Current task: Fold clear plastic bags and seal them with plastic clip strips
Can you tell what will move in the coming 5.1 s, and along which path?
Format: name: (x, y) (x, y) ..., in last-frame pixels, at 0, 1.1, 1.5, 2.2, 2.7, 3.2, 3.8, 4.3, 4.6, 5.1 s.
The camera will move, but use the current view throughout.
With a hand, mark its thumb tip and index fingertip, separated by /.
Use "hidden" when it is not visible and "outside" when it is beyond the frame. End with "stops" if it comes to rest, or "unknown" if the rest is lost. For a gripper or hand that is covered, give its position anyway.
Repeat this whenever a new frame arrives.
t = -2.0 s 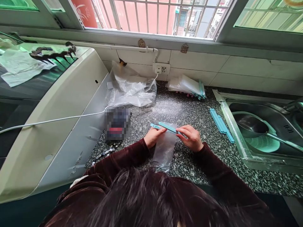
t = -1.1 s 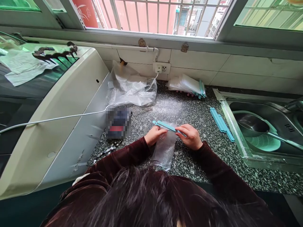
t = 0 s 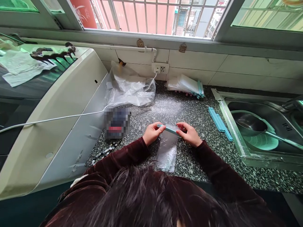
small folded clear plastic bag: (168, 150) (168, 139) (171, 129) (170, 140) (167, 139) (165, 130) (169, 132) (189, 89) (189, 82) (185, 83)
blue plastic clip strip: (170, 129) (173, 122) (179, 115) (174, 122) (169, 122) (162, 115) (172, 115) (202, 85) (200, 83) (196, 85)
left hand: (167, 126)/(162, 130) (170, 132)/(170, 131) (169, 132)/(166, 134) (170, 131)/(168, 136) (162, 122)/(162, 126) (157, 118)/(158, 117) (174, 118)/(172, 118) (183, 94)/(182, 93) (181, 79)/(181, 81) (176, 78)/(175, 79)
right hand: (176, 130)/(176, 126) (179, 127)/(181, 130) (185, 122)/(186, 125) (181, 126)/(183, 129) (177, 129)/(178, 129) (174, 131)/(175, 130) (182, 120)/(182, 120) (204, 94)/(205, 96) (200, 89)/(202, 91) (195, 90)/(199, 92)

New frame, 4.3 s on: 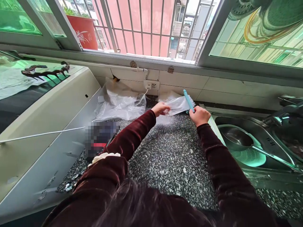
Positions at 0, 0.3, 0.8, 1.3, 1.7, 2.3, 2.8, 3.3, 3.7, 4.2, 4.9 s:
small folded clear plastic bag: (177, 105) (177, 98) stops
large clear plastic bag: (121, 101) (121, 101) (121, 101) (121, 101) (122, 103) (135, 95) (167, 147) (166, 161) (164, 158) (165, 140) (168, 146)
left hand: (171, 110)/(170, 108) (170, 95)/(169, 97) (166, 94)/(165, 94) (128, 98)/(128, 99) (124, 109)/(123, 106) (124, 108)/(126, 109) (151, 158)/(151, 159) (154, 145)/(156, 139) (157, 123)/(157, 121) (145, 110)/(146, 111) (151, 136)/(153, 136)
right hand: (191, 110)/(193, 111) (188, 105)/(190, 107) (184, 105)/(188, 107) (154, 103)/(154, 104) (131, 101)/(131, 102) (157, 99)/(159, 101) (197, 166)/(199, 167) (195, 149)/(191, 146) (186, 160)/(186, 160) (196, 112)/(199, 117) (189, 138)/(188, 138)

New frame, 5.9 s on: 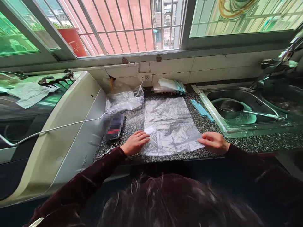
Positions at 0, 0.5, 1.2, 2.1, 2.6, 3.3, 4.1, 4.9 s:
large clear plastic bag: (170, 126) (172, 115) (168, 120) (167, 124) (165, 124) (166, 124) (163, 128) (167, 137)
left hand: (145, 141)/(150, 140) (146, 115)/(146, 116) (140, 121)/(136, 117) (144, 136)/(141, 126) (143, 139)/(142, 131) (147, 144)/(148, 133) (165, 140)/(167, 140) (150, 146)/(153, 139)
right hand: (202, 140)/(198, 141) (195, 102)/(196, 104) (192, 110)/(192, 112) (195, 130)/(197, 133) (191, 131)/(192, 132) (190, 136)/(190, 138) (183, 149)/(182, 144) (180, 129)/(174, 124)

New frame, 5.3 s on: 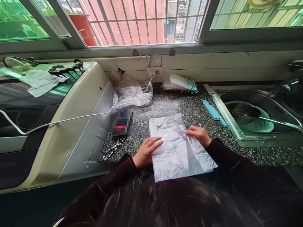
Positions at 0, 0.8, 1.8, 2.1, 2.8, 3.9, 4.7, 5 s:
large clear plastic bag: (177, 148) (175, 127) (175, 125) (175, 124) (177, 134) (175, 137) (177, 128) (175, 127)
right hand: (187, 133)/(184, 134) (190, 132)/(195, 139) (189, 139)/(189, 138) (191, 137)/(191, 139) (198, 136)/(192, 136) (190, 141)/(184, 135) unknown

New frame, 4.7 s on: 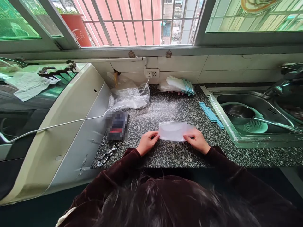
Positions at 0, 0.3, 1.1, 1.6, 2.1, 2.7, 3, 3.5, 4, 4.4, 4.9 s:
large clear plastic bag: (174, 131) (172, 130) (171, 130) (171, 128) (167, 129) (168, 128) (170, 127) (164, 139) (171, 134) (169, 138) (165, 126)
left hand: (159, 136)/(160, 134) (158, 135)/(159, 125) (162, 140)/(162, 136) (162, 135)/(164, 135) (158, 122)/(158, 124) (168, 120)/(165, 113) (165, 117)/(165, 120) (167, 120)/(164, 125) (172, 134)/(169, 137) (172, 126)/(171, 128) (161, 119)/(162, 118)

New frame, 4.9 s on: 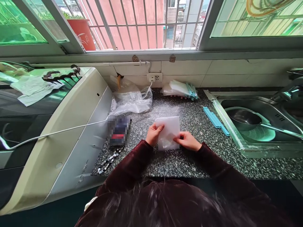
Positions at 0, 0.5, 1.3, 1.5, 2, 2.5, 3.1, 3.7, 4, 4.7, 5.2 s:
large clear plastic bag: (168, 132) (165, 133) (159, 138) (158, 138) (158, 141) (158, 141) (162, 147) (160, 145) (160, 146) stops
blue plastic clip strip: (222, 125) (222, 125) (217, 118) (199, 114) (164, 125) (161, 127) (164, 130) (164, 129) stops
left hand: (165, 125)/(165, 124) (165, 127)/(164, 126) (159, 129)/(158, 127) (159, 128)/(158, 127) (159, 128)/(158, 128) (160, 127)/(161, 128) (165, 133)/(166, 131) (162, 132)/(161, 130) (159, 126)/(161, 130) stops
right hand: (172, 140)/(173, 141) (208, 123)/(208, 122) (221, 125)/(223, 126) (205, 121)/(206, 122) (174, 129)/(175, 128) (172, 131)/(171, 130) (170, 133)/(169, 132) (173, 131)/(169, 129) stops

